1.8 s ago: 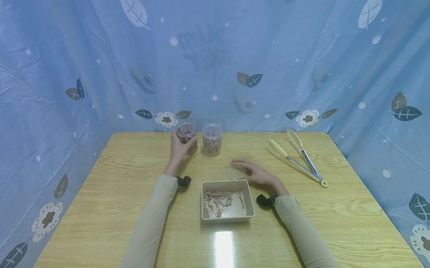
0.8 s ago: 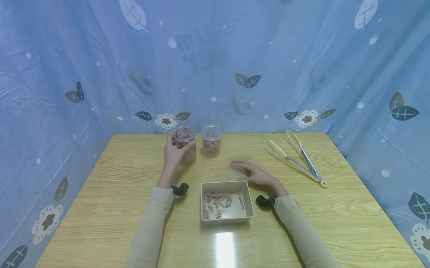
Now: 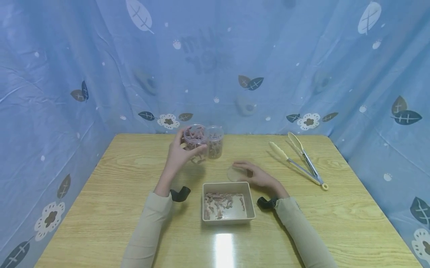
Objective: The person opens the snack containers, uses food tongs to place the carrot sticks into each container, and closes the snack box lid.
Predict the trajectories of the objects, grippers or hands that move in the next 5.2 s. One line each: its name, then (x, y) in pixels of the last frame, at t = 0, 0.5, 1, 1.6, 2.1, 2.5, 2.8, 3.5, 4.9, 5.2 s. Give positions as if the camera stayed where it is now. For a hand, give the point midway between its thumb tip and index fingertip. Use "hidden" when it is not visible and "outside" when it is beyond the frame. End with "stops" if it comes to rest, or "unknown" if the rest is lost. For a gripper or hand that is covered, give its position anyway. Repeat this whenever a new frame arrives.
clear plastic snack jar: (196, 143) (202, 146) (211, 152) (218, 158) (221, 160) (222, 160) (222, 162) (224, 170) (226, 173) (228, 182)
round clear plastic lid: (238, 173) (243, 163) (245, 152) (233, 154) (229, 155) (229, 155) (230, 157) (229, 163) (231, 163) (231, 172)
left hand: (199, 136) (205, 140) (217, 148) (228, 157) (230, 159) (228, 159) (229, 161) (229, 168) (231, 168) (231, 177)
right hand: (238, 174) (244, 162) (246, 153) (236, 157) (231, 158) (229, 156) (233, 155) (234, 162) (235, 159) (236, 167)

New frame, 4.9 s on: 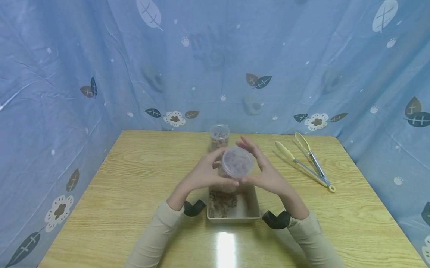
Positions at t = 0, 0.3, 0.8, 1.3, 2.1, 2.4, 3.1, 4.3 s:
clear plastic snack jar: (232, 172) (234, 181) (232, 174) (230, 165) (233, 180) (235, 182) (231, 166) (228, 158)
round clear plastic lid: (238, 162) (238, 171) (237, 166) (236, 159) (236, 169) (239, 172) (236, 160) (231, 151)
left hand: (238, 167) (238, 176) (239, 171) (235, 162) (238, 175) (239, 178) (236, 163) (233, 154)
right hand: (242, 158) (243, 166) (238, 166) (235, 159) (245, 161) (241, 168) (235, 158) (240, 151)

